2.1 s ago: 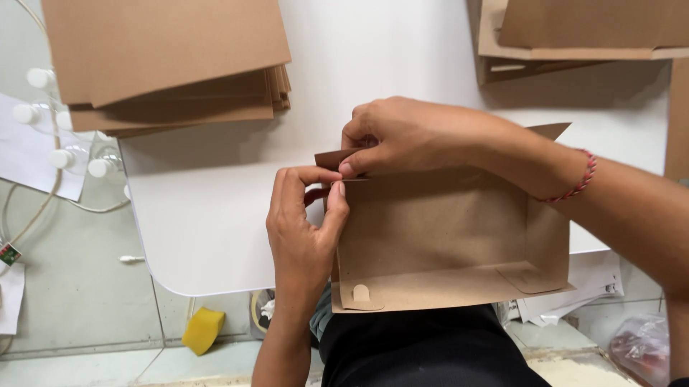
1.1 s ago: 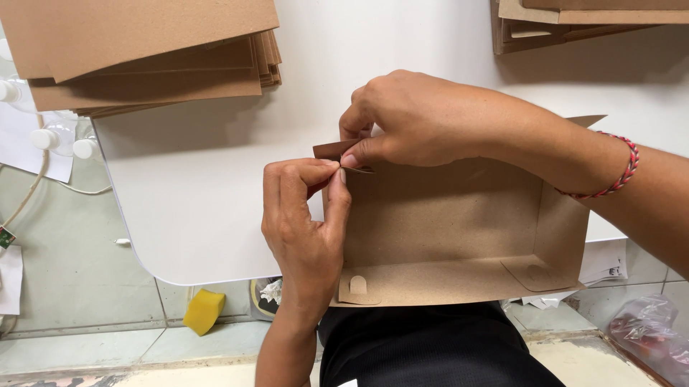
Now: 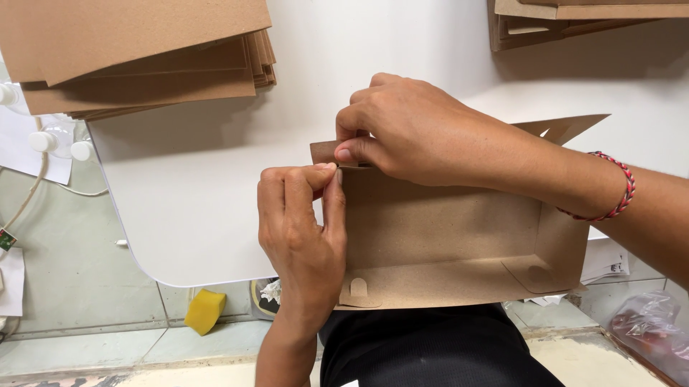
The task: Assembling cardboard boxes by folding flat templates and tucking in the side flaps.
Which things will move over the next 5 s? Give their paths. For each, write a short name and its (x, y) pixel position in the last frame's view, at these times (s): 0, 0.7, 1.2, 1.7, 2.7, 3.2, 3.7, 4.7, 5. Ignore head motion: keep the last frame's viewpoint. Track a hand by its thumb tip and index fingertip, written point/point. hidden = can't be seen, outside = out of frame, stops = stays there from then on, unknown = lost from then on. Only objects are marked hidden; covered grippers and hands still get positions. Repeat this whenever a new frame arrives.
open cardboard box tray: (458, 223) (461, 226) (463, 237) (457, 240) (465, 248) (418, 223) (391, 197) (390, 207) (389, 207)
left hand: (327, 174)/(328, 183) (329, 180)/(328, 183) (343, 178)/(333, 174) (339, 178)/(335, 175) (342, 184)/(360, 165) (303, 160)/(322, 153) (506, 251)/(508, 206) (496, 225)/(506, 156) (495, 223)/(500, 154)
right hand: (340, 152)/(361, 156) (341, 156)/(358, 160) (364, 177)/(368, 176) (358, 187)/(369, 185) (352, 200)/(360, 193) (447, 203)/(438, 181) (503, 122)/(491, 128) (493, 138)/(505, 150) (498, 131)/(504, 143)

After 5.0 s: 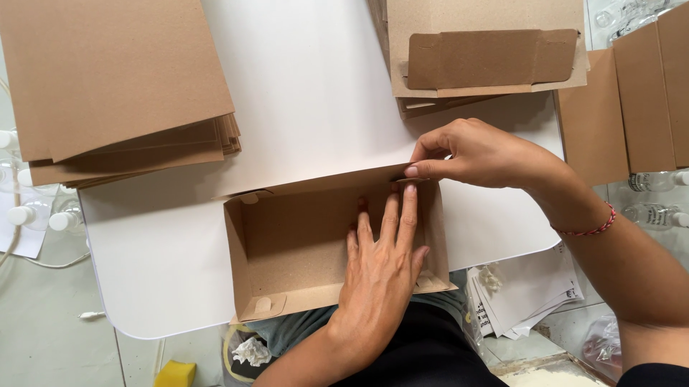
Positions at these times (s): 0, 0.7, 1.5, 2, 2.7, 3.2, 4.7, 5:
open cardboard box tray: (334, 241) (334, 246) (329, 241) (334, 231) (354, 259) (371, 269) (522, 171) (522, 171)
brown cardboard box sleeve: (116, 59) (116, 59) (116, 59) (116, 59) (116, 59) (116, 59) outside (288, 282)
left hand: (424, 247)/(411, 189) (430, 245)/(417, 190) (425, 248)/(413, 199) (423, 268)/(405, 211) (238, 261)/(205, 207) (252, 248)/(275, 240) outside (114, 322)/(150, 276)
right hand: (408, 173)/(417, 182) (409, 179)/(419, 183) (414, 197)/(409, 172) (444, 188)/(431, 197) (429, 178)/(414, 180) (450, 197)/(425, 184) (537, 208)/(548, 164) (403, 272)/(437, 203)

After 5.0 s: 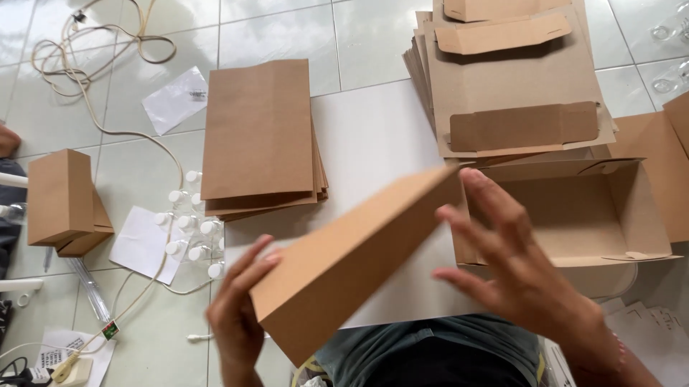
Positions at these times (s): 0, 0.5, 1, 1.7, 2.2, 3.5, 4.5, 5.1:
open cardboard box tray: (560, 213) (560, 213) (560, 213) (560, 213) (560, 213) (560, 213) (570, 206) (540, 234)
brown cardboard box sleeve: (355, 258) (363, 275) (353, 267) (355, 271) (356, 289) (395, 258) (378, 266) (374, 259)
left hand: (255, 283)/(274, 262) (296, 276)/(296, 258) (279, 288)/(281, 261) (367, 338)/(366, 265) (369, 339)/(365, 247) (378, 358)/(370, 245) (366, 320)/(386, 242) (371, 314)/(385, 230)
right hand: (436, 276)/(446, 213) (401, 269)/(358, 249) (384, 295)/(359, 224) (343, 233)/(358, 202) (344, 246)/(367, 244) (443, 338)/(414, 288) (468, 295)/(475, 249) (485, 289)/(473, 268)

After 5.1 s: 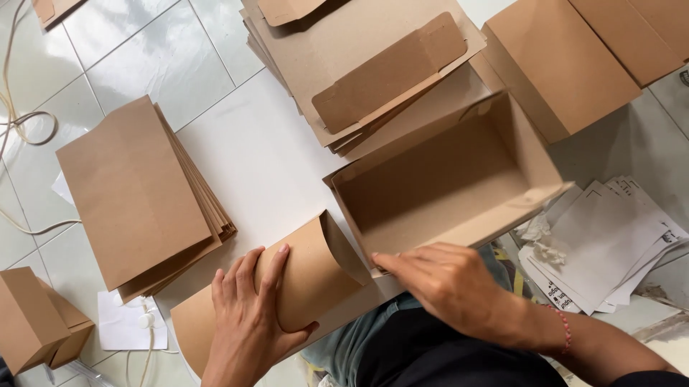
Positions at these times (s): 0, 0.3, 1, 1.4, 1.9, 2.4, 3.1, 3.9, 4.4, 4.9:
open cardboard box tray: (441, 183) (435, 197) (437, 217) (438, 221) (439, 213) (442, 196) (408, 210) hidden hidden hidden
brown cardboard box sleeve: (271, 292) (267, 296) (267, 296) (268, 298) (273, 298) (271, 303) (273, 301) (298, 290) (290, 286) (290, 271)
left hand: (315, 327)/(283, 250) (316, 330)/(286, 251) (319, 328)/(289, 251) (320, 324)/(290, 247) (321, 336)/(303, 249) (340, 334)/(303, 256) (208, 332)/(140, 318) (228, 326)/(194, 290) (228, 345)/(177, 305) (214, 384)/(204, 341)
right hand: (396, 271)/(374, 256) (403, 285)/(365, 270) (346, 202)/(319, 189) (353, 193)/(337, 203) (351, 200)/(327, 202) (492, 175)/(505, 119) (439, 178)/(441, 125) (407, 216)/(357, 209) (372, 224)/(359, 173) (417, 248)/(395, 218)

